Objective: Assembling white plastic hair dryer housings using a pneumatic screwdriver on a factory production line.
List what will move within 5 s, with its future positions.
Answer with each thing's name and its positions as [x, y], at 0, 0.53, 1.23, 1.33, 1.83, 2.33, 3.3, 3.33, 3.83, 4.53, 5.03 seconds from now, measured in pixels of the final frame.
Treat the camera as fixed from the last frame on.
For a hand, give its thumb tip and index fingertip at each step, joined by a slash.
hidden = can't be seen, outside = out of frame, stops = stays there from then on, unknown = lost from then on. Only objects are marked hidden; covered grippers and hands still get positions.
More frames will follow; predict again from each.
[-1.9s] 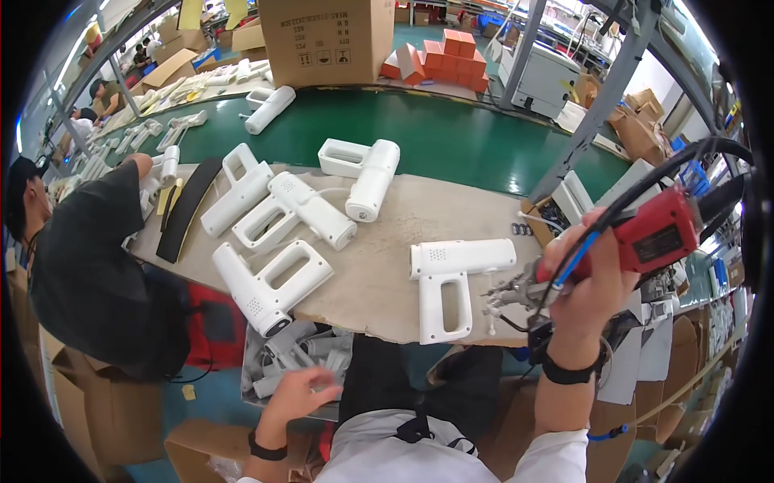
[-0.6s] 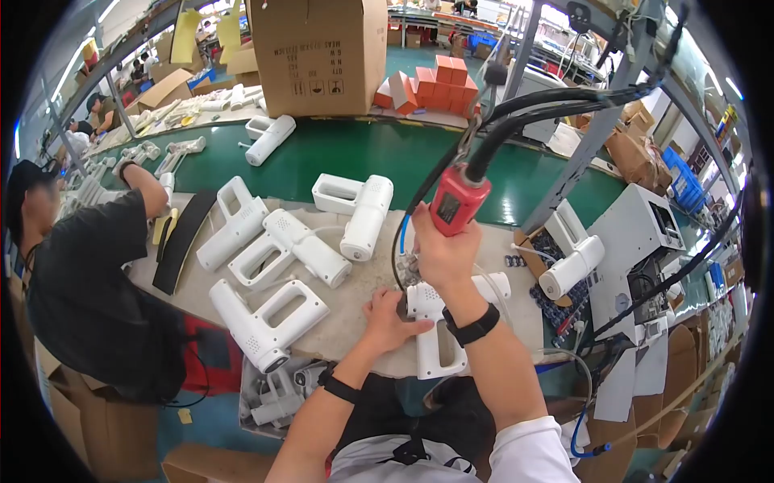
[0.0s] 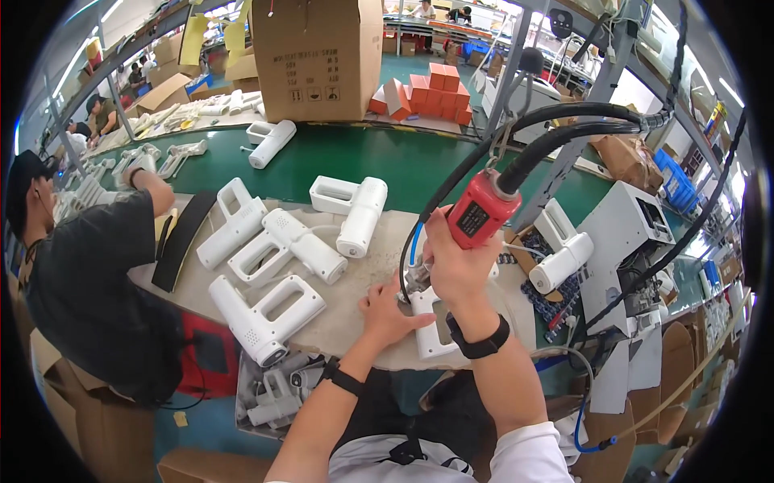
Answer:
red pneumatic screwdriver: [474, 220] [522, 218] [564, 241] [586, 251] [530, 263] [541, 265] [565, 237] [565, 237] [565, 237] [565, 237] [531, 201]
white hair dryer housing: [435, 308] [437, 296] [436, 276] [442, 266] [440, 268] [424, 268] [389, 346] [395, 353] [499, 439] [599, 461] hidden
white hair dryer housing: [357, 210] [357, 210] [357, 210] [357, 210] [357, 210] [357, 210] [357, 210] [357, 210] [357, 210] [444, 241] [435, 288]
left hand: [433, 318]/[393, 274] [432, 319]/[395, 272] [429, 308]/[406, 275] [426, 295]/[403, 262] [425, 296]/[404, 262] [423, 294]/[407, 261] [359, 378]/[332, 321] [354, 387]/[328, 326] [335, 252]/[320, 210] [395, 313]/[389, 280] [422, 354]/[439, 314]
right hand: [432, 212]/[436, 218] [468, 204]/[470, 208] [501, 220]/[502, 226] [527, 231]/[527, 235] [489, 248]/[490, 256] [481, 249]/[483, 253] [526, 338]/[553, 311] [505, 353]/[525, 326] [546, 459]/[524, 451] outside/[530, 463] [494, 205]/[509, 188]

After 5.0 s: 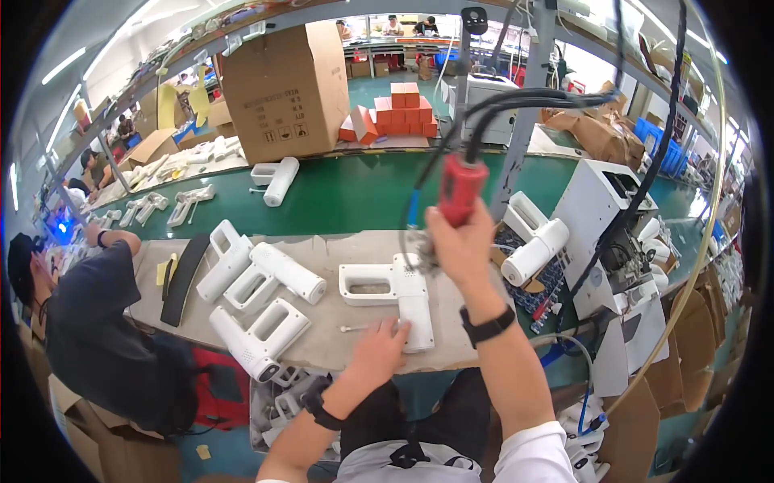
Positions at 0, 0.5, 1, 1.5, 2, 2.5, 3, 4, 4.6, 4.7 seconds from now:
red pneumatic screwdriver: [457, 199] [542, 245] [503, 228] [496, 230] [492, 228] [472, 232] [500, 246] [429, 204] [460, 215] [451, 228]
white hair dryer housing: [402, 295] [392, 310] [391, 308] [389, 310] [389, 311] [388, 313] [388, 313] [401, 316] [406, 308] [405, 309]
left hand: [405, 359]/[414, 320] [444, 331]/[429, 297] [460, 312]/[440, 293] [443, 304]/[436, 292] [455, 326]/[429, 311] [453, 324]/[431, 296] [452, 332]/[432, 300] [412, 339]/[393, 293] [421, 329]/[394, 296] [419, 329]/[394, 295]
right hand: [432, 209]/[446, 191] [505, 237]/[507, 238] [471, 225]/[474, 226] [464, 225]/[466, 226] [463, 221]/[464, 225] [449, 226]/[451, 230] [462, 243]/[465, 249] [409, 205]/[409, 216] [430, 215]/[433, 218] [424, 227]/[427, 230]

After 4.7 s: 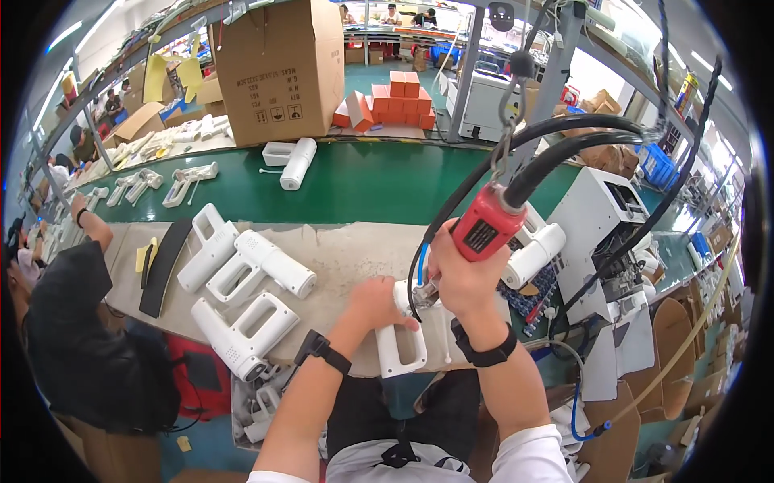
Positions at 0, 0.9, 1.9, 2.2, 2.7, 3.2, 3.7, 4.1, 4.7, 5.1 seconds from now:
red pneumatic screwdriver: [479, 234] [421, 201] [426, 221] [391, 237] [440, 224] [518, 234] [486, 248] [489, 235] [512, 240] [514, 249]
white hair dryer housing: [404, 309] [408, 313] [404, 309] [402, 311] [405, 306] [397, 275] stops
left hand: [416, 329]/[389, 291] [400, 326]/[371, 296] [404, 325]/[364, 285] [404, 326]/[378, 285] [402, 325]/[365, 281] [397, 308]/[365, 270] [393, 303]/[363, 268] [397, 304]/[368, 270] [401, 317]/[408, 310] [400, 318]/[404, 315]
right hand: [441, 227]/[443, 231] [381, 196]/[382, 206] [381, 221]/[383, 227] [359, 236]/[364, 240] [394, 221]/[397, 226] [453, 227]/[456, 229] [437, 249]/[442, 252] [447, 232]/[446, 233] [463, 237]/[464, 236] [464, 246]/[466, 243]

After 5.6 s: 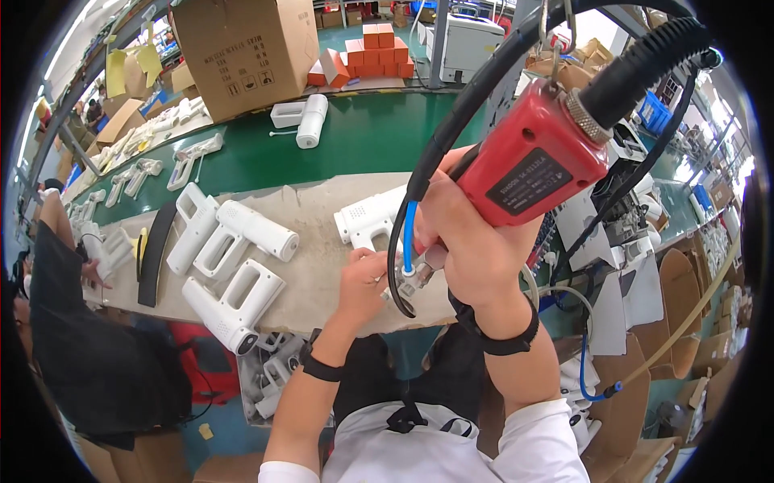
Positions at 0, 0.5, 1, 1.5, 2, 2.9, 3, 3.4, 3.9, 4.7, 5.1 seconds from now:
red pneumatic screwdriver: [518, 174] [480, 186] [440, 197] [421, 185] [468, 163] [385, 135] [385, 135] [385, 135] [416, 145] [586, 220] [586, 245]
white hair dryer housing: [377, 220] [376, 223] [376, 224] [367, 225] [369, 235] [469, 407] [516, 425] hidden hidden hidden hidden
white hair dryer housing: [307, 118] [307, 118] [307, 118] [307, 118] [307, 118] [307, 118] [307, 118] [307, 118] [307, 118] [341, 112] [369, 200]
left hand: [394, 273]/[395, 261] [391, 263]/[383, 254] [380, 254]/[358, 252] [372, 252]/[358, 250] [364, 265]/[350, 255] [399, 415]/[407, 391] [386, 392]/[393, 373] [340, 347]/[343, 334] [321, 219]/[317, 216] [355, 138]/[330, 129] [402, 265]/[373, 231]
right hand: [434, 172]/[435, 167] [420, 184]/[422, 182] [397, 193]/[403, 197] [354, 194]/[358, 197] [394, 169]/[398, 170] [527, 427]/[523, 407] [563, 439]/[554, 427] [564, 442]/[551, 441] [374, 180]/[415, 136] [540, 238]/[555, 212] [546, 240]/[571, 220]

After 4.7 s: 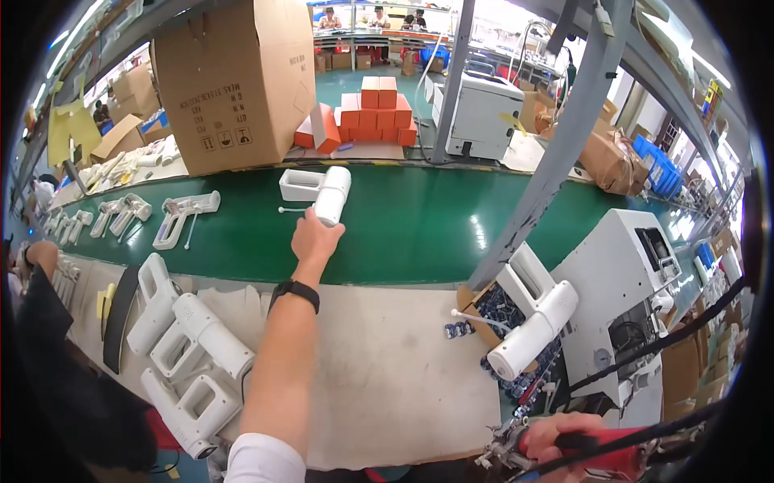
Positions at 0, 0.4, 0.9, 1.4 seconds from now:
red pneumatic screwdriver: [599, 454] [588, 472] [606, 467] [560, 417]
white hair dryer housing: [325, 192] [339, 346] [364, 407] [361, 420]
left hand: [338, 229]/[311, 213] [375, 414]/[343, 378] [416, 434]/[413, 393] [424, 430]/[410, 393]
right hand: [539, 446]/[567, 410] [546, 452]/[584, 424] [554, 448]/[552, 441] [503, 393]/[503, 389]

